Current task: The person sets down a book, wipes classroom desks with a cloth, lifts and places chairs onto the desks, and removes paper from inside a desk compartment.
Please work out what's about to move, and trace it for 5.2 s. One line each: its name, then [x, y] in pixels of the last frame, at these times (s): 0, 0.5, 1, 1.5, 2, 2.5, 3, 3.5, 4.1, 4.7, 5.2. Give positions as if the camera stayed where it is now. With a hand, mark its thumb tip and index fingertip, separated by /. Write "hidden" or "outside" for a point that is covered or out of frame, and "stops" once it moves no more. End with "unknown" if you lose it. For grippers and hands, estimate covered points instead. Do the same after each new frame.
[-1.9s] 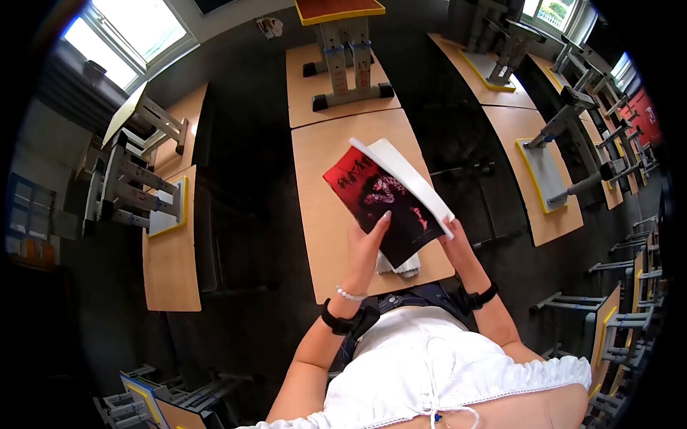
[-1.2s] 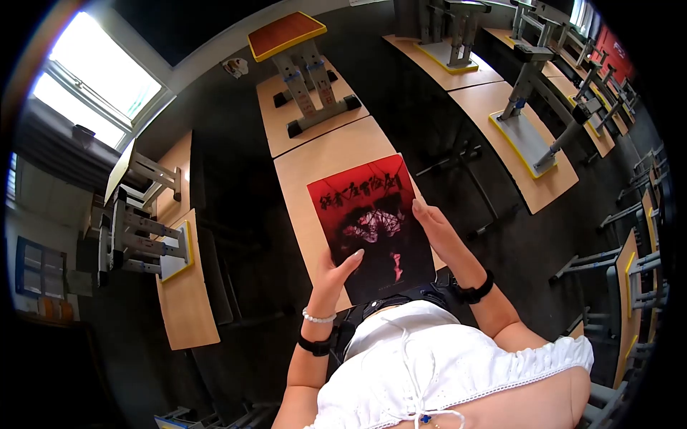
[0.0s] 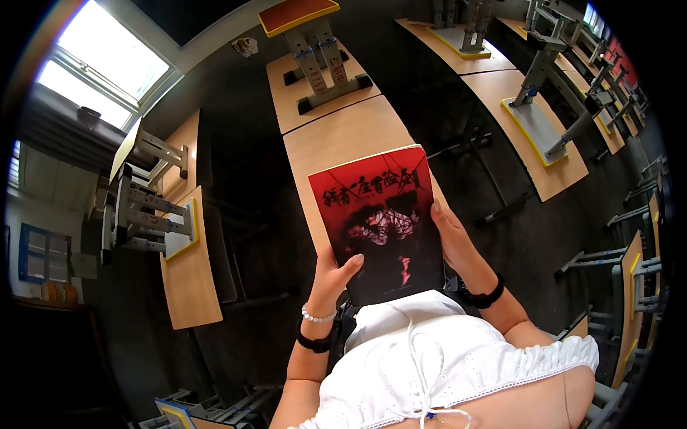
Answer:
red and black book: [380, 224] [378, 234] [376, 233] [373, 236] [382, 235] [386, 230] [475, 197] [607, 207] [610, 213] [607, 222] [610, 222]
left hand: [363, 254]/[360, 241] [362, 266]/[358, 253] [356, 259]/[354, 249] [340, 252]/[346, 251] [331, 244]/[341, 260] [335, 246]/[343, 263] [464, 306]/[468, 258] [462, 271]/[461, 246] [361, 266]/[336, 236] [361, 275]/[332, 244] [360, 273]/[332, 244]
right hand: [436, 202]/[407, 213] [437, 209]/[405, 219] [432, 207]/[404, 215] [432, 208]/[403, 226] [439, 206]/[411, 227] [442, 208]/[423, 216] [464, 183]/[451, 203] [583, 187]/[578, 207] [586, 192]/[582, 209] [591, 197]/[567, 213] [599, 196]/[570, 216]

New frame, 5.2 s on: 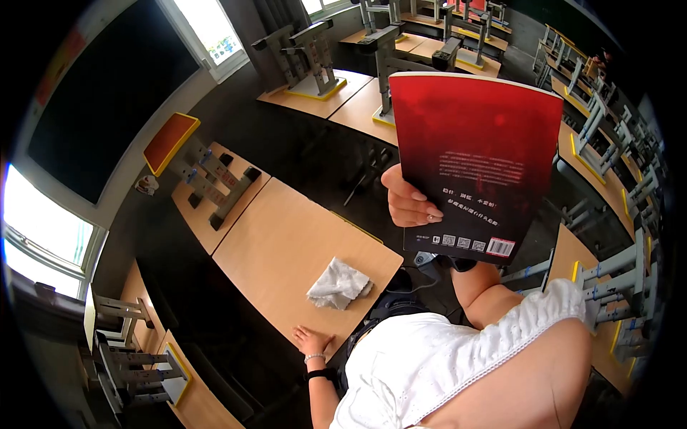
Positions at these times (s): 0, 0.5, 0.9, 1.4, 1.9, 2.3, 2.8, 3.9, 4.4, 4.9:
red and black book: [470, 167] [474, 178] [321, 247] [315, 282] [317, 287] [318, 286] [319, 286] [306, 282] [281, 322] [292, 321]
left hand: [335, 337]/[298, 327] [327, 336]/[299, 325] [295, 319]/[298, 291] [258, 316]/[279, 306] [258, 329]/[275, 318] [256, 322]/[277, 314] [260, 320]/[280, 328] [253, 312]/[272, 295] [256, 327]/[271, 304] [273, 324]/[280, 307]
right hand: [439, 158]/[428, 195] [422, 160]/[415, 199] [344, 204]/[331, 216] [342, 245]/[341, 271] [362, 253]/[342, 266] [353, 251]/[336, 263] [349, 248]/[336, 259] [332, 247]/[311, 265] [317, 279]/[302, 293] [321, 279]/[305, 289]

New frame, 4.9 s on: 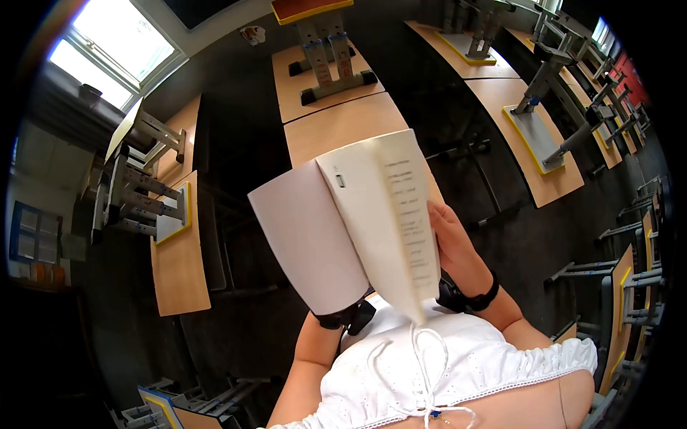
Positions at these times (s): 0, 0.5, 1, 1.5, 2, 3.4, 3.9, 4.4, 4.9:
red and black book: [349, 227] [350, 233] [352, 242] [355, 243] [384, 199] [548, 189] stops
white cleaning cloth: hidden hidden hidden hidden [442, 187] [402, 205] [392, 210] [391, 215] [402, 181]
left hand: [346, 219]/[359, 207] [348, 229]/[355, 217] [358, 232]/[361, 219] [368, 235]/[368, 223] [384, 213]/[384, 201] [399, 226]/[395, 213] [375, 238]/[361, 227] [351, 220]/[342, 222] [421, 211]/[403, 180]
right hand: [430, 206]/[402, 206] [418, 216]/[392, 215] [421, 215]/[395, 226] [423, 213]/[396, 222] [442, 186]/[419, 197] [521, 189]/[522, 198] [420, 206]/[413, 200] [420, 220]/[403, 210] [428, 192]/[415, 176]

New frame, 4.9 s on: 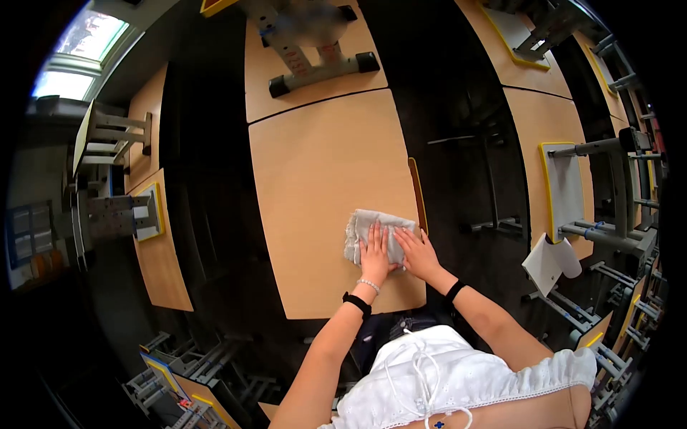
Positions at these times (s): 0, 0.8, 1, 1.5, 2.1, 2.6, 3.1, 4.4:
white cleaning cloth: [380, 238] [364, 112] [372, 135] [392, 250] [309, 303] [310, 306] [330, 241] [305, 244]
left hand: [396, 266]/[383, 228] [380, 132]/[366, 101] unknown
right hand: [407, 256]/[397, 234] [385, 117]/[378, 106] [395, 144]/[387, 130] [413, 270]/[411, 251] [325, 324]/[320, 305] [331, 328]/[323, 310] [348, 262]/[343, 241] [323, 269]/[317, 246]

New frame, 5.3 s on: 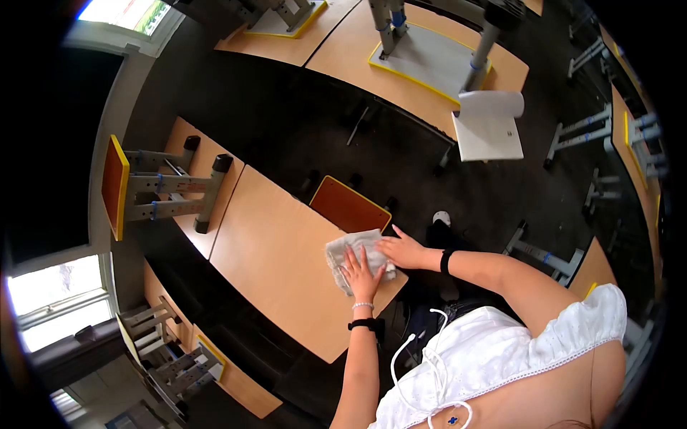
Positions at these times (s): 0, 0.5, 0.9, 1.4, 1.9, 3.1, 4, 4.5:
white cleaning cloth: [360, 260] [340, 240] [414, 96] [437, 92] stops
red-seated stool with yellow trim and grey legs: [350, 207] [350, 207] [350, 207] [350, 207] [343, 210] [386, 192] [421, 209] [422, 216]
left hand: [384, 266]/[360, 246] [355, 235]/[338, 228] [438, 101]/[413, 79] [337, 229]/[312, 230] [339, 226]/[313, 228] [341, 225]/[317, 227] [346, 232]/[326, 227] [444, 236]/[425, 226]
right hand: [390, 261]/[379, 247] [429, 240]/[428, 239] [473, 224]/[472, 223] [409, 212]/[410, 210] [357, 204]/[369, 202] [368, 183]/[371, 170] [405, 221]/[406, 207] [424, 242]/[425, 232]

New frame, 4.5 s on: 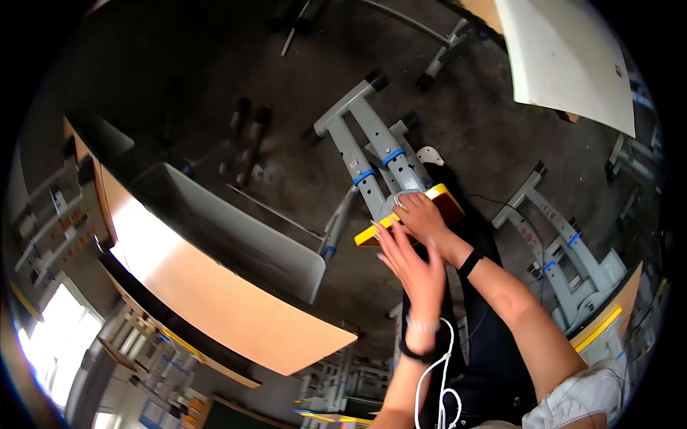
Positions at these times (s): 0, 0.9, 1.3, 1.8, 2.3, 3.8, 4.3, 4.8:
red-seated stool with yellow trim and grey legs: [391, 184] [381, 180] [383, 183] [384, 183] [388, 181] [416, 412] outside hidden
left hand: [431, 241]/[393, 222] [370, 178]/[371, 187] stops
right hand: [397, 226]/[398, 209] [393, 173]/[406, 163] [394, 175]/[410, 168] [401, 173]/[412, 173] [402, 173]/[412, 173] [505, 382]/[535, 343] outside/[556, 416] outside

